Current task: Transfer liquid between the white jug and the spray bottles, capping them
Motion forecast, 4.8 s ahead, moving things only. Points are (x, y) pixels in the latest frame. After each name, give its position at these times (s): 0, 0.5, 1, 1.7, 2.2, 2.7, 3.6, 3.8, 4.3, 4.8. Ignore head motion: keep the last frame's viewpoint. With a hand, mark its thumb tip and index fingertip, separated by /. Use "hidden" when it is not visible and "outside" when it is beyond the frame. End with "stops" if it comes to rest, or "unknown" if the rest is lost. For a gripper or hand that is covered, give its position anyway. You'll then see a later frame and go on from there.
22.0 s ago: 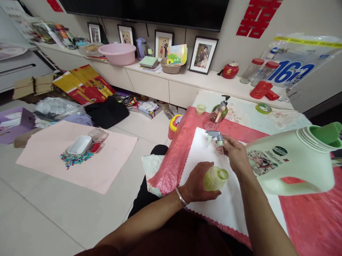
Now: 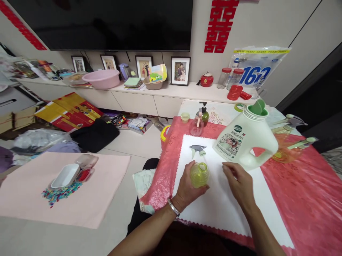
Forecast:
yellow translucent spray bottle: (199, 175) (199, 175) (201, 175) (201, 175) (201, 176) (200, 177) (196, 182) (198, 182) (200, 180) (201, 182)
grey trigger spray head: (198, 149) (198, 151) (241, 139) (223, 158) (209, 169) (210, 169) (206, 169) (206, 167) (201, 168) (202, 167)
left hand: (209, 189)/(193, 162) (209, 188)/(194, 161) (211, 190)/(195, 162) (212, 190)/(196, 163) (212, 189)/(200, 164) unknown
right hand: (226, 166)/(225, 165) (198, 152)/(202, 151) (232, 148)/(233, 149) (213, 160)/(214, 148) (206, 171)/(203, 161) (207, 172)/(204, 163) (204, 173)/(205, 164) (203, 171)/(205, 165) (202, 173)/(203, 165) (208, 173)/(203, 166)

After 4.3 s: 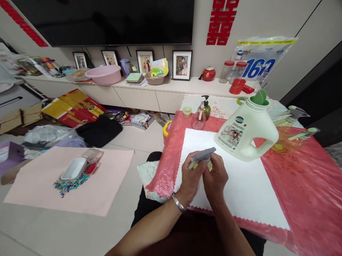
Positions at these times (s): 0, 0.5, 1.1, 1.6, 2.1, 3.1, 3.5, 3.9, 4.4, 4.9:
grey trigger spray head: (203, 156) (204, 155) (205, 153) (207, 153) (207, 153) (209, 156) (212, 157) (211, 158) (206, 159) (208, 161)
left hand: (207, 161)/(202, 153) (206, 160)/(204, 153) (201, 157)/(202, 155) (203, 161)/(203, 155) (208, 162)/(203, 155) (203, 161)/(200, 153) (203, 160)/(203, 155) (201, 157)/(201, 155) stops

